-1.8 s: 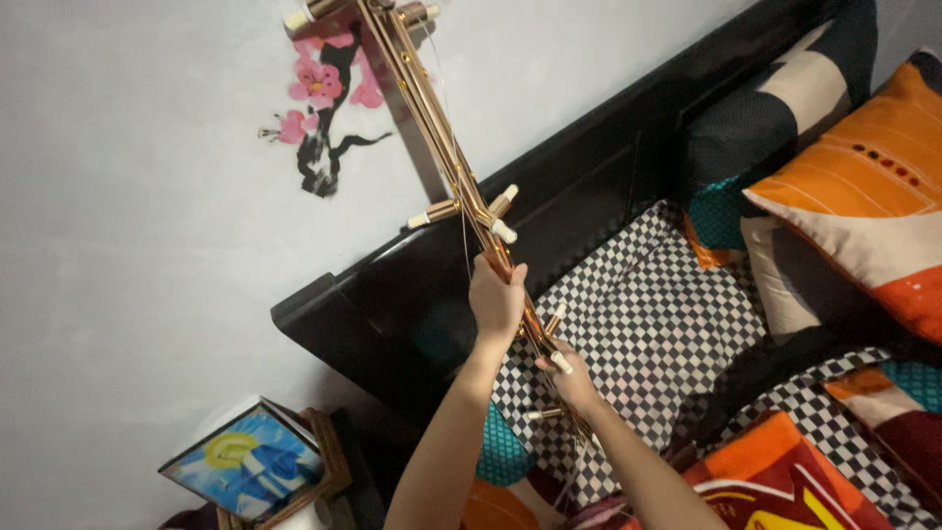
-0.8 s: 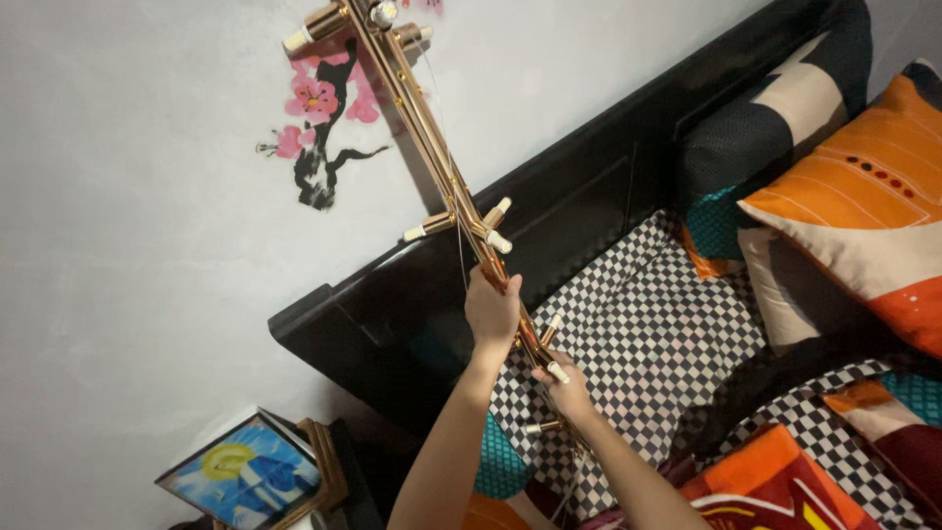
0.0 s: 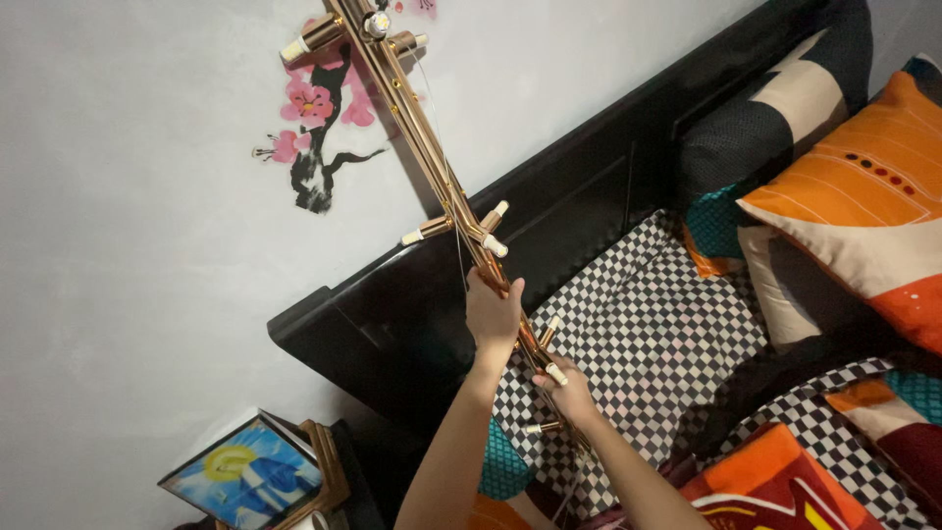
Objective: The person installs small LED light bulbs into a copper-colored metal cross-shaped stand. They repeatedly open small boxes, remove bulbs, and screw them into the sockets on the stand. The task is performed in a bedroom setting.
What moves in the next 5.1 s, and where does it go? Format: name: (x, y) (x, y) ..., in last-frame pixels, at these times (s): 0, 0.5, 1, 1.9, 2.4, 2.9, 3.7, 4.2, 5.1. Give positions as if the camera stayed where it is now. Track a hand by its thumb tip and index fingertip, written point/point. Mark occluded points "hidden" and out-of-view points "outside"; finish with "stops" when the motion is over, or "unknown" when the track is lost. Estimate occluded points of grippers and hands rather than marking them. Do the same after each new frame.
copper metal light stand: (477, 250) (476, 264) (491, 299) stops
left hand: (519, 280)/(481, 267) (533, 306)/(473, 287) (568, 436)/(567, 424) outside outside outside outside outside outside
right hand: (536, 377)/(542, 358) (560, 396)/(577, 366) outside outside outside outside outside outside outside

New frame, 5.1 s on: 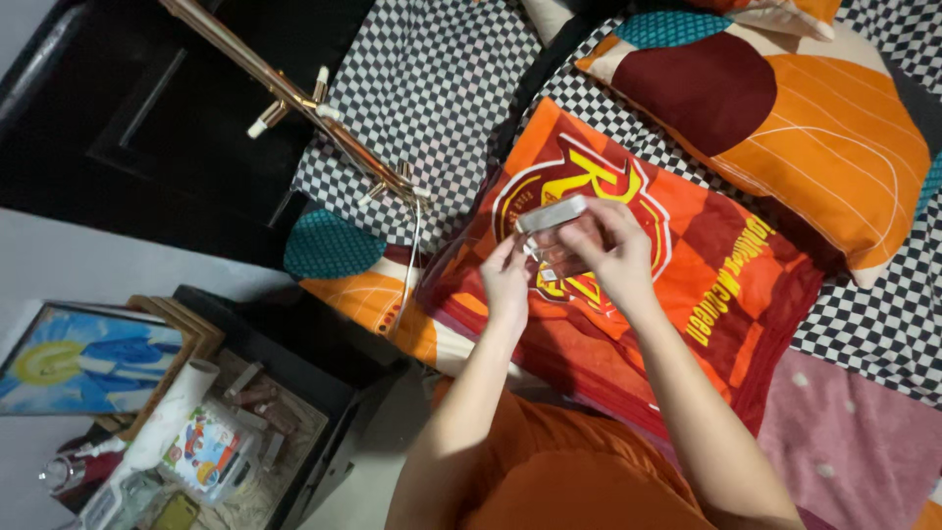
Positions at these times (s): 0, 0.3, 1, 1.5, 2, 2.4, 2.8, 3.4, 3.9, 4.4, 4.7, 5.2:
copper metal light stand: (247, 59) (247, 59) (247, 59) (247, 59) (247, 59) (247, 59) (247, 59) (247, 59) (247, 59) (247, 59) (211, 50) outside
small red-brown bulb box: (556, 240) (545, 262) (484, 248) (465, 252) (490, 263) (504, 268) (588, 226) (605, 292) stops
small white LED bulb: hidden hidden hidden hidden hidden hidden (528, 267) (468, 225) (439, 147) (427, 146) (428, 145) (481, 145)
left hand: (524, 243)/(526, 228) (526, 278)/(531, 264) (451, 274)/(463, 264) (443, 274)/(445, 250) (463, 300)/(472, 283) (485, 297)/(495, 284) (521, 282)/(522, 260) (471, 228)/(463, 214) (363, 191)/(357, 188) (260, 114)/(228, 107) (228, 18)/(184, 23) outside
right hand: (568, 231)/(578, 202) (542, 271)/(554, 242) (490, 261)/(501, 243) (460, 291)/(466, 257) (490, 284)/(502, 255) (515, 307)/(524, 274) (616, 238)/(626, 213) (511, 234)/(493, 208) (436, 156)/(436, 142) (425, 145)/(428, 145) (427, 142)/(429, 142) (481, 144)/(485, 149)

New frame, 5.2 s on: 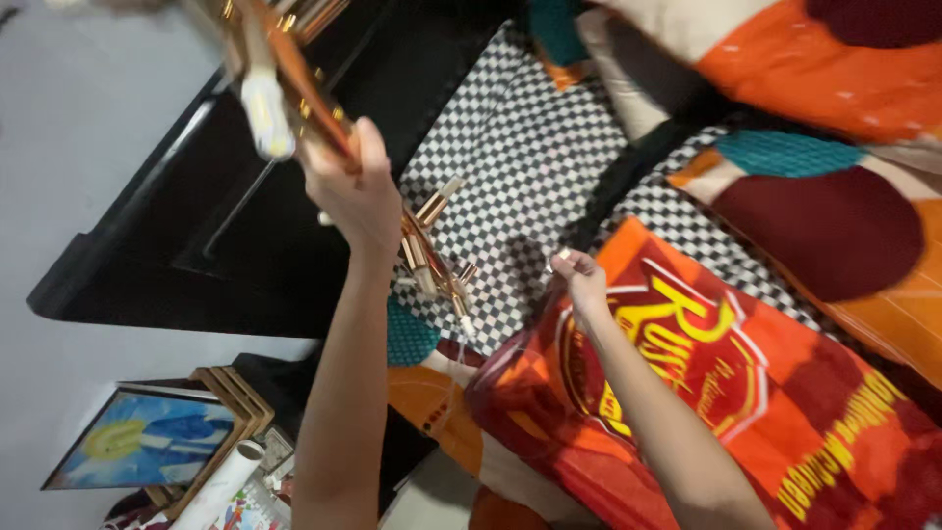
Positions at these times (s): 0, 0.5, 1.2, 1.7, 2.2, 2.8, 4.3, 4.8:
copper metal light stand: (331, 132) outside (673, 297) (641, 230) (609, 214) (567, 207) (63, 322) (239, 207)
small white LED bulb: (556, 261) (621, 353) (636, 398) (641, 406) (637, 393) (616, 377) hidden hidden
left hand: (361, 118)/(342, 122) (503, 135)/(493, 129) (490, 141)/(486, 139) (511, 151)/(507, 147) (506, 155)/(499, 153) (487, 149)/(479, 146) (302, 193)/(294, 194) (325, 191)/(311, 187)
right hand: (556, 260)/(560, 265) (625, 354)/(633, 341) (640, 396)/(645, 402) (638, 397)/(653, 405) (639, 387)/(642, 398) (611, 372)/(611, 374) (446, 278)/(432, 256) (434, 279)/(411, 249)

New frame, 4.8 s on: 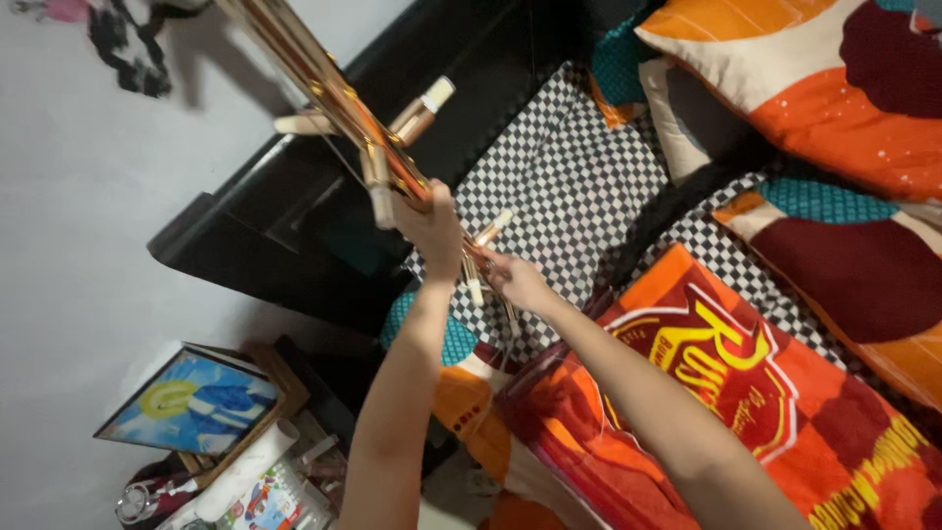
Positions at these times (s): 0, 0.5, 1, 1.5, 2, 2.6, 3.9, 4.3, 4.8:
copper metal light stand: (409, 177) (408, 132) (374, 128) (374, 122) (373, 119) (367, 124) (358, 124) (371, 125) (406, 138)
left hand: (435, 184)/(421, 179) (452, 161)/(433, 165) (424, 161)/(406, 161) (426, 159)/(408, 159) (424, 152)/(406, 150) (417, 155)/(398, 155) (414, 153)/(401, 164) (427, 169)/(401, 162) (457, 185)/(440, 175)
right hand: (498, 281)/(480, 251) (488, 271)/(486, 237) (477, 261)/(471, 228) (472, 258)/(469, 234) (472, 256)/(467, 237) (474, 255)/(467, 228) (464, 255)/(461, 232) (469, 260)/(472, 243) (482, 267)/(479, 257)

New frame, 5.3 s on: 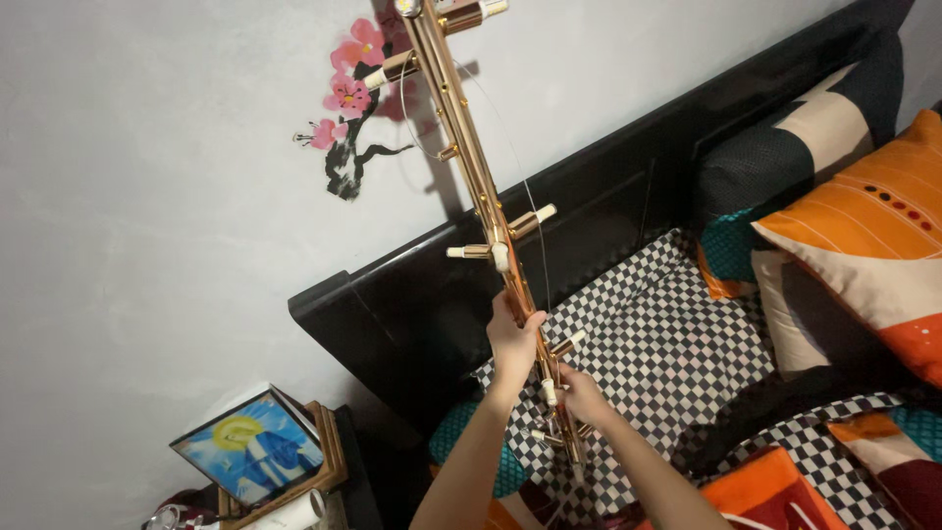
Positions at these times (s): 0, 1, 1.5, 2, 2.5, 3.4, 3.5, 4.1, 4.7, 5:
left hand: (542, 313)/(514, 291) (530, 305)/(501, 290) (529, 305)/(503, 287) (530, 309)/(497, 288) (510, 368)/(485, 349) unknown
right hand: (549, 393)/(542, 374) (547, 389)/(541, 371) (545, 388)/(540, 365) (543, 392)/(547, 362) (603, 415)/(614, 381) unknown

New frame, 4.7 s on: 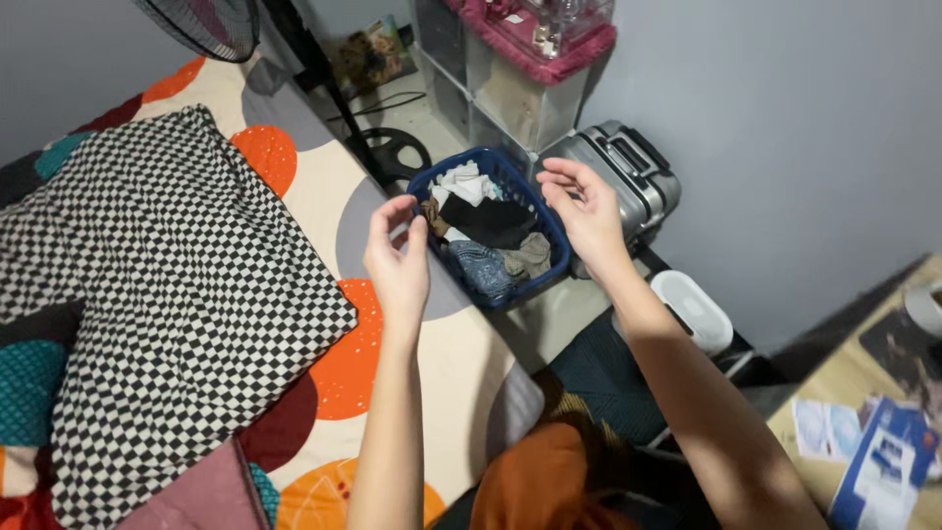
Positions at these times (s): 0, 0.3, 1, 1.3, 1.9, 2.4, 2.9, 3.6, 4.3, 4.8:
blue laundry basket with clothes: (486, 228) (486, 228) (486, 228) (493, 219) (498, 220) (489, 142) (337, 224) (234, 137) hidden hidden
left hand: (420, 220)/(410, 202) (453, 149)/(443, 133) (435, 148)/(425, 144) (445, 230)/(430, 234) (442, 259)/(437, 262) (410, 221)/(407, 225) (241, 341)/(249, 351) (282, 17)/outside outside outside
right hand: (545, 186)/(546, 163) (553, 123)/(550, 103) (504, 118)/(502, 113) (528, 201)/(530, 189) (541, 198)/(542, 188) (541, 121)/(540, 112) (391, 189)/(382, 179) (367, 45)/(361, 43) outside (381, 17)/(387, 12)

